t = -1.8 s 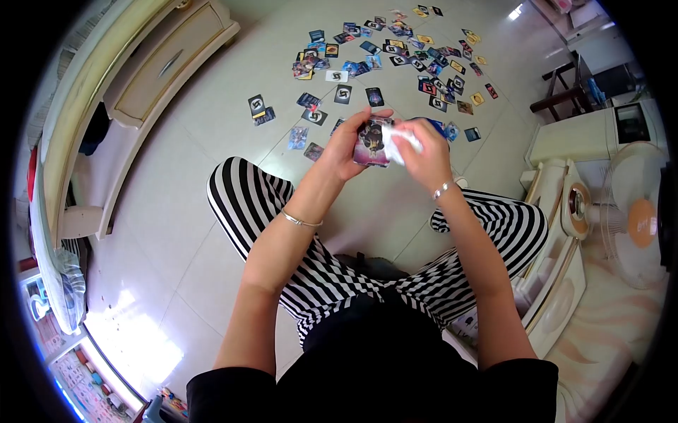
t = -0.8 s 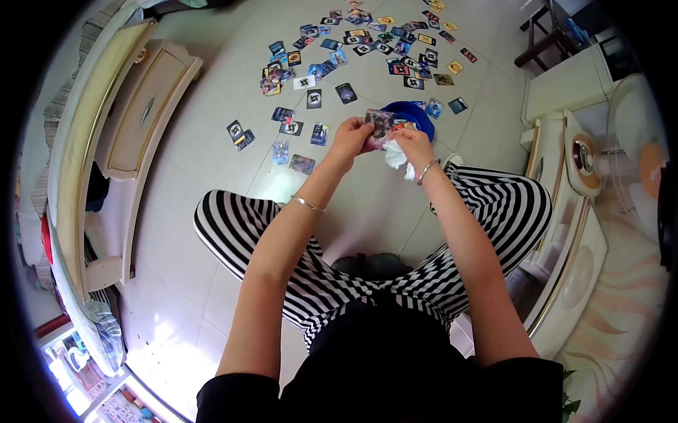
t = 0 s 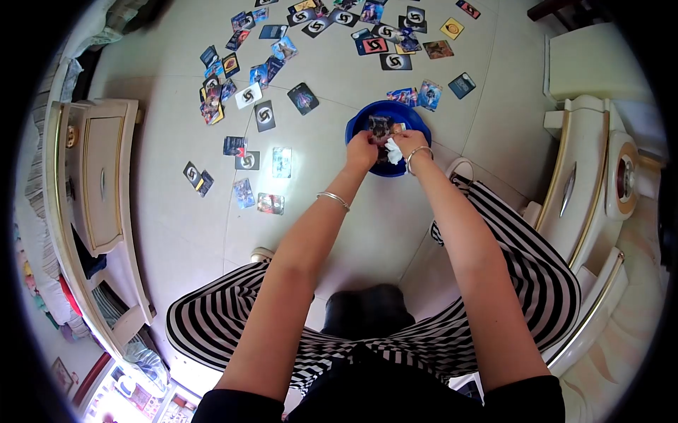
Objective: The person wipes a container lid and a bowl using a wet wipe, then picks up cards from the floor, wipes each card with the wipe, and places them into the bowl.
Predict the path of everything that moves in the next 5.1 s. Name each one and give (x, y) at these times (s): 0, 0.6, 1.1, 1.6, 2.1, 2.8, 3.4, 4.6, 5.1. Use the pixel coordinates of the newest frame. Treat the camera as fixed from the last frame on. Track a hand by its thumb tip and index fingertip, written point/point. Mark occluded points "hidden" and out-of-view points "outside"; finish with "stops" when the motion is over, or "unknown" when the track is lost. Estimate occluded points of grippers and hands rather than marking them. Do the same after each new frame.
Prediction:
white wet wipe: (394, 150) (327, 183) (284, 188) (293, 165) (283, 198) (214, 334) (246, 368) (229, 333) (242, 366)
navy and lime-green trading card: (282, 162) (282, 162) (282, 162) (288, 161) (265, 189) (243, 304) (225, 317) (224, 310) (215, 315)
left hand: (371, 142)/(371, 136) (319, 180)/(322, 173) (268, 180)/(266, 175) (280, 166)/(276, 167) (248, 190)/(265, 180) (201, 298)/(225, 296) (183, 314)/(206, 317) (181, 308)/(197, 302) (202, 319)/(207, 294)
right hand: (393, 136)/(394, 139) (318, 158)/(326, 173) (268, 171)/(278, 177) (286, 162)/(290, 164) (272, 190)/(279, 190) (222, 335)/(209, 333) (249, 363)/(236, 368) (231, 331)/(218, 329) (231, 364)/(226, 352)

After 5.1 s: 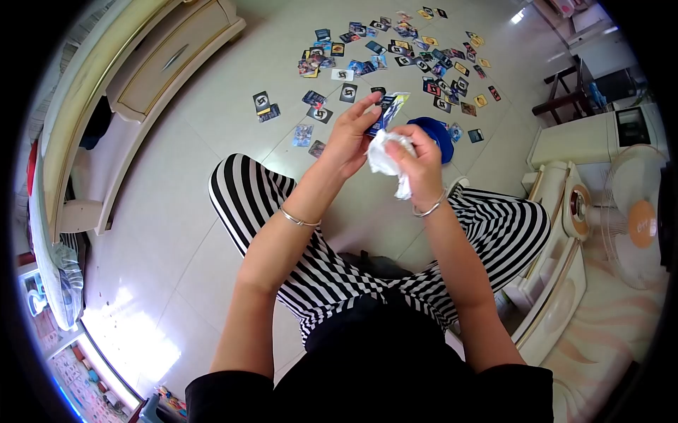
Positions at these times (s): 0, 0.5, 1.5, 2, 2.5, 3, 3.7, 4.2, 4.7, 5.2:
white wet wipe: (387, 155) (395, 140) (405, 105) (404, 133) (378, 156) (419, 167) (435, 162) (422, 160) (349, 157) (329, 159)
navy and lime-green trading card: (387, 113) (380, 130) (384, 127) (381, 125) (376, 122) (398, 133) (430, 148) stops
left hand: (374, 110)/(385, 102) (367, 103)/(400, 113) (371, 104)/(396, 106) (370, 104)/(395, 103) (364, 105)/(392, 110) (402, 129)/(404, 132) (428, 143)/(429, 137) (421, 143)/(422, 142) (336, 151)/(337, 153) (316, 161)/(313, 162)
right hand: (387, 143)/(388, 134) (389, 131)/(389, 123) (405, 103)/(406, 94) (404, 133)/(404, 125) (378, 146)/(381, 138) (412, 143)/(411, 149) (436, 151)/(435, 157) (424, 145)/(422, 151) (346, 144)/(345, 148) (326, 147)/(326, 149)

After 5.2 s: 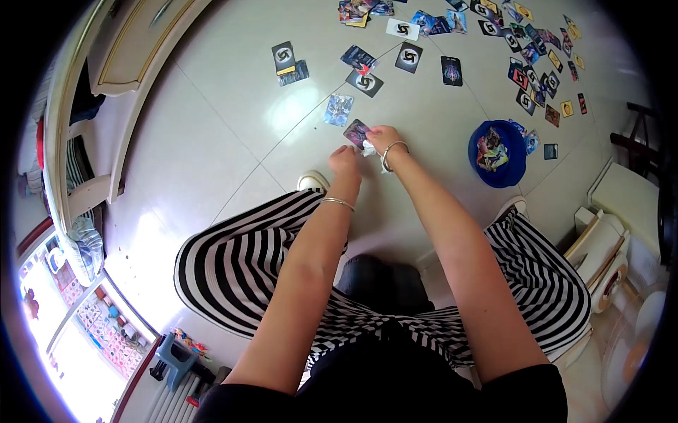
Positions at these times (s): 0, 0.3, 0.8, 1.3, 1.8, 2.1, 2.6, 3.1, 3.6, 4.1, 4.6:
white wet wipe: (369, 148) (368, 150) (417, 178) (528, 257) (485, 275) (443, 327) (497, 285) (504, 312) (525, 337) (513, 323) (515, 290)
dark purple and blue trading card: (357, 132) (360, 133) (406, 139) (456, 219) (449, 272) (465, 261) (459, 264) (493, 239) (514, 286) (491, 292) (473, 278)
left hand: (352, 147)/(347, 145) (356, 139)/(354, 143) (406, 140)/(415, 130) (456, 184)/(505, 201) (449, 230)/(503, 267) (453, 239)/(522, 246) (459, 236)/(518, 238) (467, 257)/(515, 272) (468, 310)/(475, 326) (458, 285)/(523, 287) (471, 259)/(517, 283)
right hand: (367, 133)/(367, 133) (369, 135)/(376, 136) (416, 149)/(416, 152) (526, 263)/(535, 230) (486, 275)/(490, 274) (445, 322)/(448, 328) (492, 287)/(502, 283) (503, 312)/(518, 306) (549, 341)/(556, 280) (515, 310)/(519, 307) (511, 292)/(535, 280)

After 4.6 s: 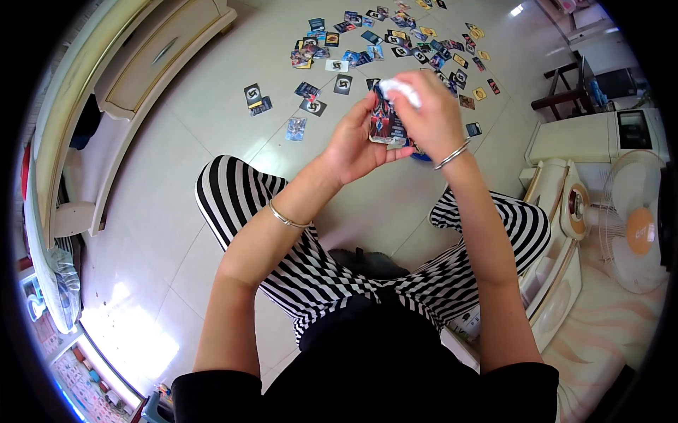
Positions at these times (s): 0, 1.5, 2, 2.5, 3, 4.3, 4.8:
white wet wipe: (398, 91) (381, 154) (414, 162) (449, 164) (440, 155) (378, 129) (314, 137)
dark purple and blue trading card: (387, 118) (387, 117) (392, 129) (430, 134) (427, 135) (419, 137) (419, 137)
left hand: (371, 93)/(409, 103) (373, 100)/(389, 107) (394, 113)/(400, 122) (429, 126)/(430, 125) (426, 141)/(427, 137) (368, 115)/(363, 106) (299, 128)/(298, 126)
right hand: (397, 92)/(402, 80) (380, 143)/(383, 134) (412, 146)/(405, 140) (444, 137)/(442, 143) (437, 141)/(436, 146) (365, 104)/(367, 108) (305, 129)/(311, 133)

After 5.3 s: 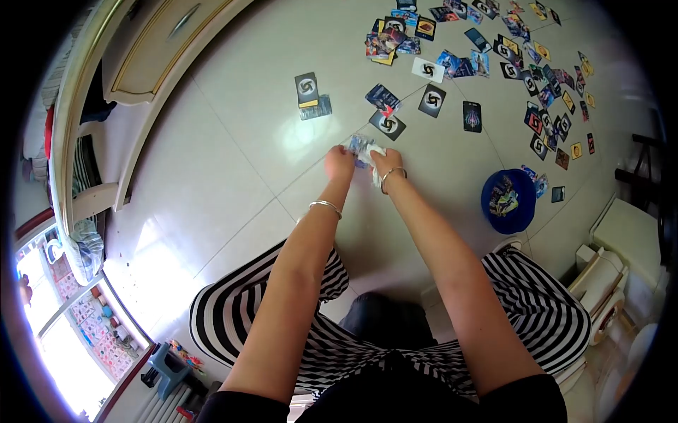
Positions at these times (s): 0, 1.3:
white wet wipe: (374, 159) (409, 361)
light blue trading card: (361, 149) (416, 328)
left hand: (351, 152)/(343, 148) (397, 319)/(468, 325)
right hand: (368, 151)/(371, 157) (416, 356)/(414, 366)

